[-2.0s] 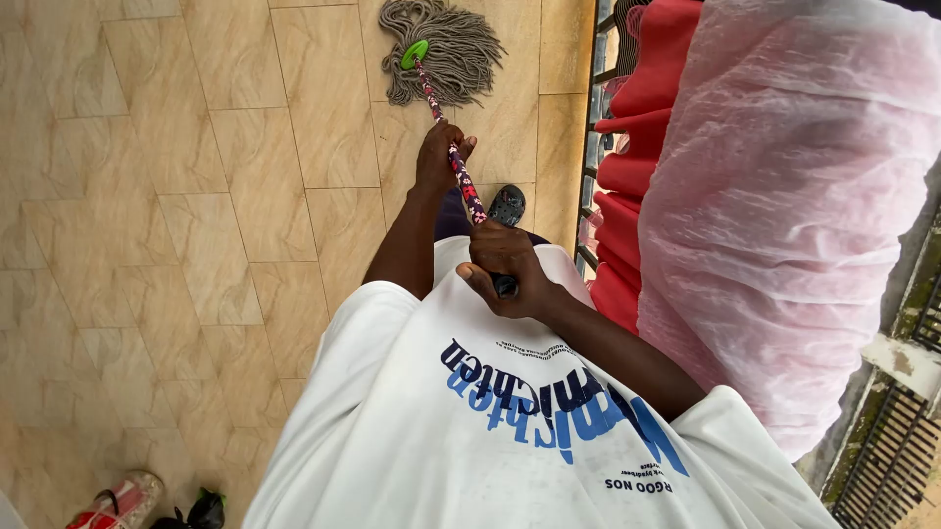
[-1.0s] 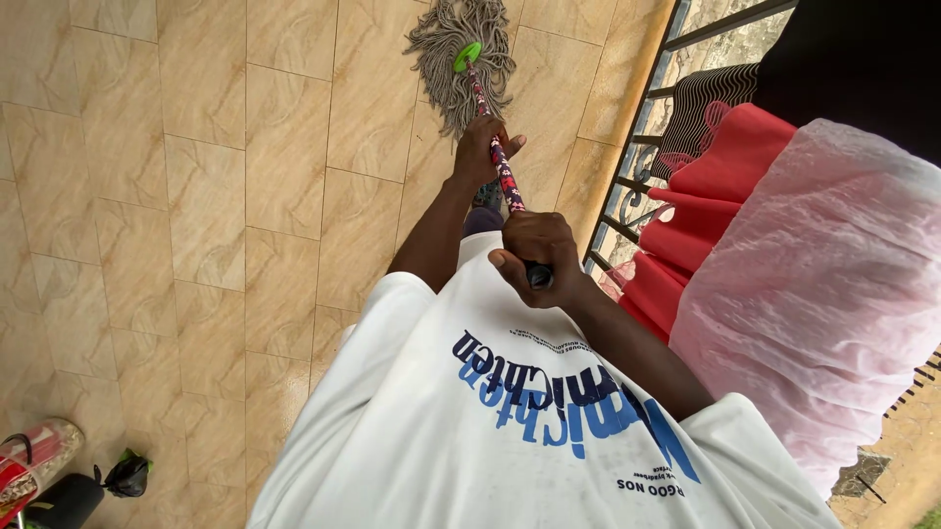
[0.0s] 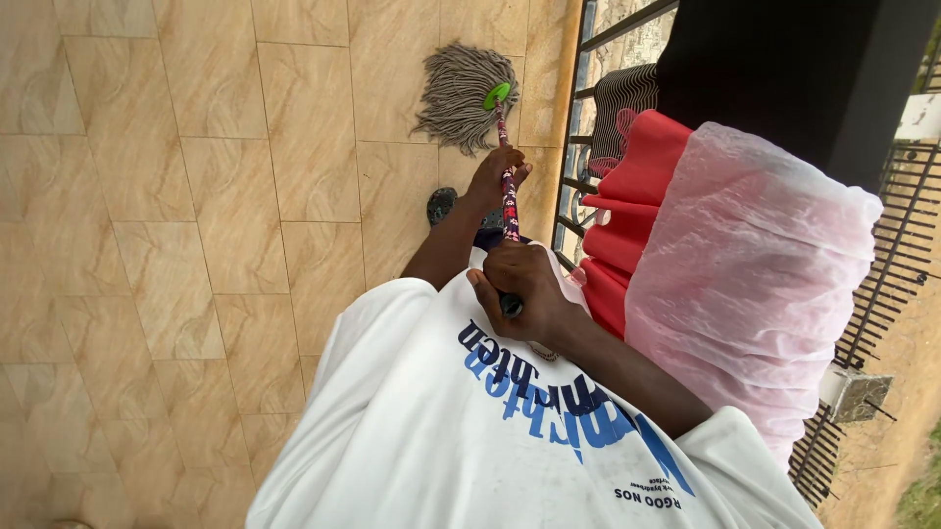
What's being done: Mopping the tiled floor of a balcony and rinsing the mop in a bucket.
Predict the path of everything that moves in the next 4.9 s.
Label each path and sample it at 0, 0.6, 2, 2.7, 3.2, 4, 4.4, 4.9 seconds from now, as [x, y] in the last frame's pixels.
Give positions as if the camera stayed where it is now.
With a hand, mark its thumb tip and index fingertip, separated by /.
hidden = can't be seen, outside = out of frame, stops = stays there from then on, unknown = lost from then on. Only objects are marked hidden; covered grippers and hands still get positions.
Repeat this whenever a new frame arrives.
string mop with patterned handle and green cap: [509, 179] [464, 192] [453, 176] [473, 97] [595, 143] [445, 163] [560, 195] [544, 225]
left hand: [530, 166]/[522, 162] [478, 176]/[461, 181] [471, 166]/[449, 182] [483, 86]/[470, 84] [588, 153]/[586, 145] [450, 155]/[436, 156] [564, 190]/[555, 190] [553, 211]/[534, 215]
right hand: [471, 272]/[503, 294] [492, 254]/[516, 278] [499, 217]/[526, 242] [485, 191]/[514, 212] [576, 204]/[598, 239] [493, 217]/[520, 240] [540, 272]/[573, 304] [592, 299]/[597, 330]

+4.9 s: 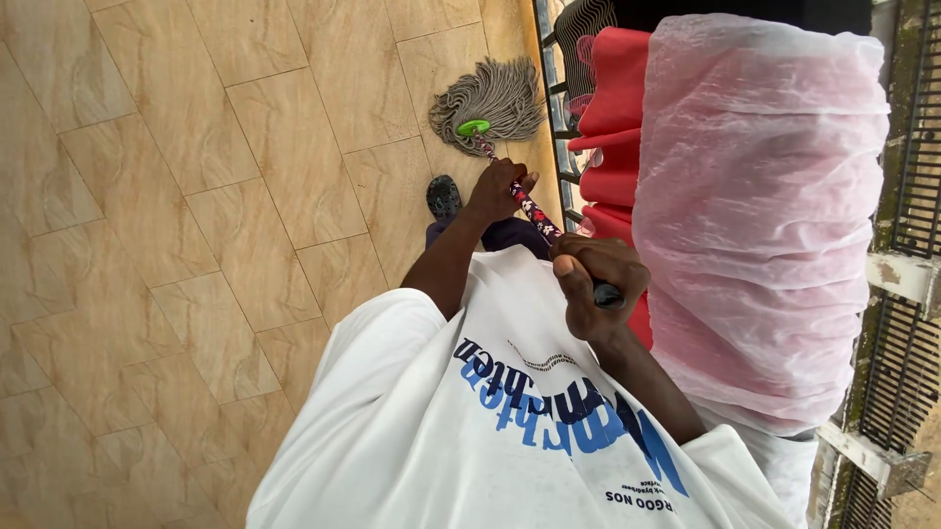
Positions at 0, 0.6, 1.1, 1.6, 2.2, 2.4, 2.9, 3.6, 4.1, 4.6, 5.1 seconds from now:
string mop with patterned handle and green cap: [519, 193] [482, 265] [576, 286] [432, 286] [404, 299] [406, 296] [386, 229] [401, 268] [412, 228] [435, 237] [453, 172]
left hand: [536, 176]/[519, 185] [490, 221]/[476, 228] [581, 247]/[565, 252] [438, 243]/[427, 246] [436, 257]/[420, 267] [428, 250]/[419, 261] [429, 191]/[406, 194] [421, 224]/[417, 243] [450, 183]/[433, 210] [459, 197]/[447, 221] [492, 156]/[464, 158]
right hand: [562, 255]/[579, 285] [505, 373]/[542, 388] [581, 411]/[620, 425] [468, 415]/[504, 415] [411, 392]/[447, 402] [413, 402]/[456, 405] [399, 333]/[432, 345] [414, 363]/[460, 363] [414, 323]/[454, 333] [451, 340]/[499, 341] [470, 254]/[492, 274]

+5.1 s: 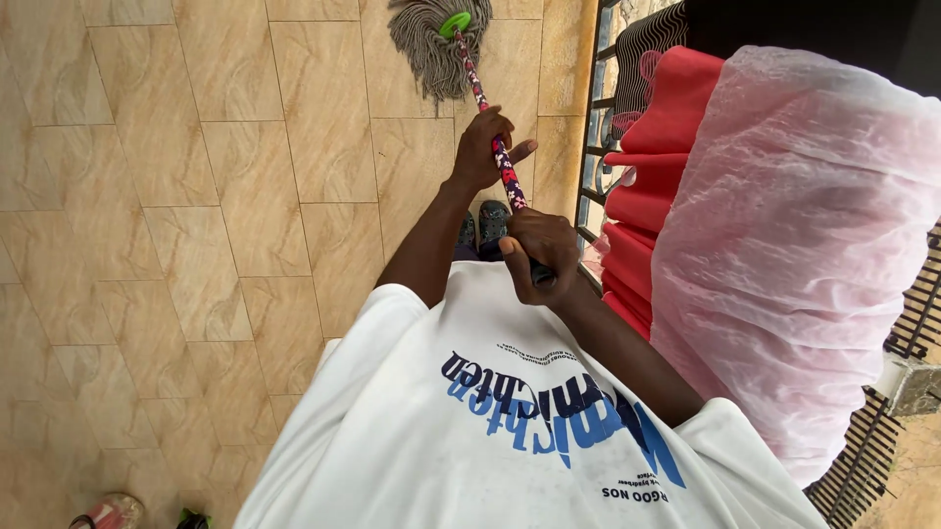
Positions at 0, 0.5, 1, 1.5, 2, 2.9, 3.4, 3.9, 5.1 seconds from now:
string mop with patterned handle and green cap: [498, 150] [545, 218] [565, 88] [592, 205] [601, 108] [612, 160] [599, 150] [591, 162] [509, 258]
left hand: [535, 146]/[506, 143] [558, 196]/[534, 215] [571, 89]/[558, 80] [590, 195]/[568, 208] [593, 93]/[586, 90] [605, 146]/[582, 155] [598, 138]/[576, 139] [585, 141]/[565, 152] [525, 223]/[512, 228]
right hand: [505, 234]/[522, 260] [554, 299]/[590, 324] [559, 166]/[572, 194] [616, 263]/[641, 301] [596, 178]/[606, 209] [648, 226]/[644, 259] [595, 212]/[603, 249] [616, 243]/[630, 268] [496, 349]/[527, 374]

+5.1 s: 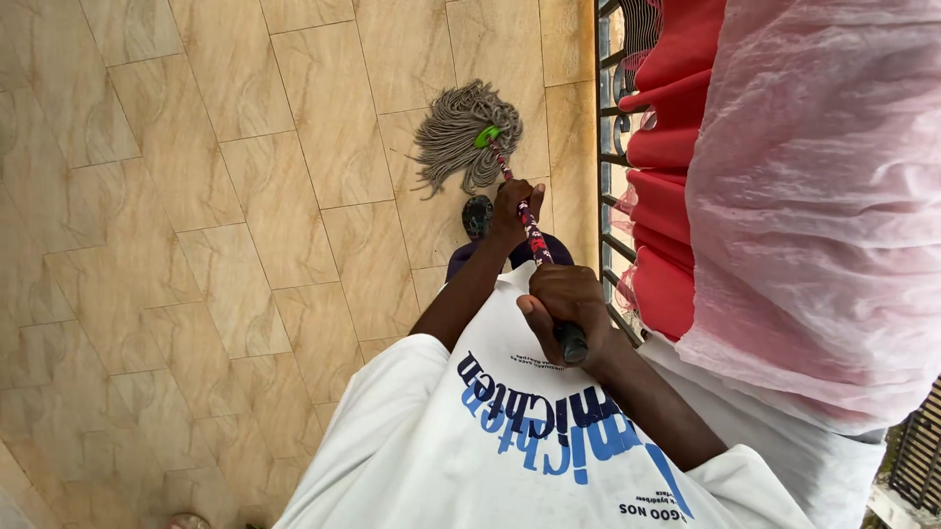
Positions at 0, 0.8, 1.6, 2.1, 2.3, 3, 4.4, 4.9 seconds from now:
string mop with patterned handle and green cap: [525, 213] [618, 301] [519, 330] [595, 367] [545, 396] [440, 397] [457, 431] [511, 451]
left hand: [539, 184]/[526, 192] [620, 270]/[608, 269] [515, 282]/[506, 288] [612, 327]/[591, 326] [569, 350]/[541, 353] [463, 325]/[452, 327] [479, 361]/[464, 374] [528, 384]/[515, 397]
right hand: [519, 295]/[557, 320] [632, 368]/[646, 402] [547, 450]/[580, 458] [583, 471]/[612, 493] [546, 523]/outside outside outside outside

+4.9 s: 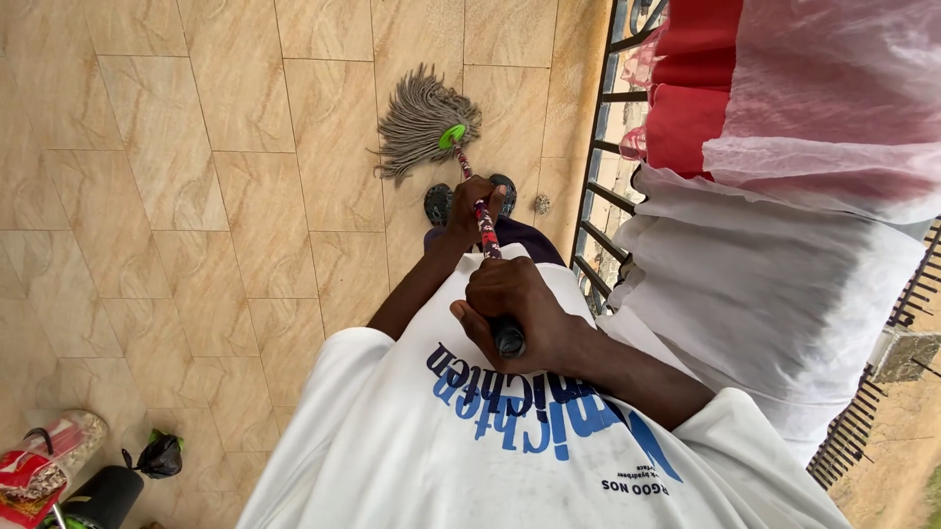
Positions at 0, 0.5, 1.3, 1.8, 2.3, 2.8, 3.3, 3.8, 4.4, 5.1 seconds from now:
string mop with patterned handle and green cap: [481, 212] [551, 215] [501, 229] [529, 247] [528, 275] [529, 269] [502, 258] [496, 256] [504, 247] [503, 248]
left hand: [504, 186]/[487, 204] [569, 200]/[551, 205] [514, 208]/[501, 205] [542, 223]/[516, 227] [519, 239]/[504, 246] [522, 229]/[506, 241] [504, 220]/[483, 233] [504, 216]/[485, 227] [517, 209]/[496, 220] [513, 210]/[497, 220]
right hand: [460, 308]/[504, 322] [490, 297]/[530, 319] [504, 315]/[524, 348] [513, 332]/[543, 359] [545, 385]/[578, 400] [546, 365]/[577, 381] [502, 347]/[530, 369] [493, 341]/[522, 363] [482, 331]/[517, 357] [476, 336]/[515, 360]

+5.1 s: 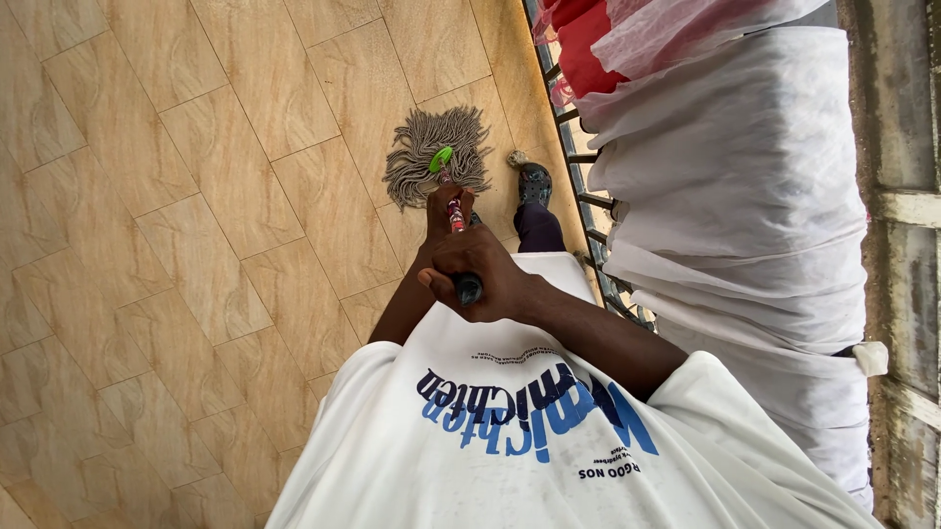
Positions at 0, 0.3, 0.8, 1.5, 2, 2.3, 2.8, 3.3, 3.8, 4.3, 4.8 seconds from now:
string mop with patterned handle and green cap: [456, 210] [453, 209] [451, 208] [466, 212] [559, 200] [545, 230] [535, 250] [611, 264] [465, 282] [425, 319] [388, 277]
left hand: [473, 186]/[463, 202] [472, 187]/[463, 195] [471, 186]/[457, 204] [487, 189]/[475, 191] [574, 190]/[565, 186] [549, 206]/[534, 217] [521, 224]/[516, 222] [602, 236]/[597, 233] [462, 245]/[455, 251] [455, 278]/[441, 294] [423, 233]/[411, 240]
right hand: [423, 274]/[470, 286] [417, 274]/[458, 286] [420, 273]/[467, 281] [434, 292]/[477, 304] [514, 263]/[545, 284] [560, 296]/[598, 311] [563, 325]/[598, 342] [609, 342]/[644, 360] [496, 367]/[530, 364] [426, 380]/[449, 389] [367, 430]/[409, 406]

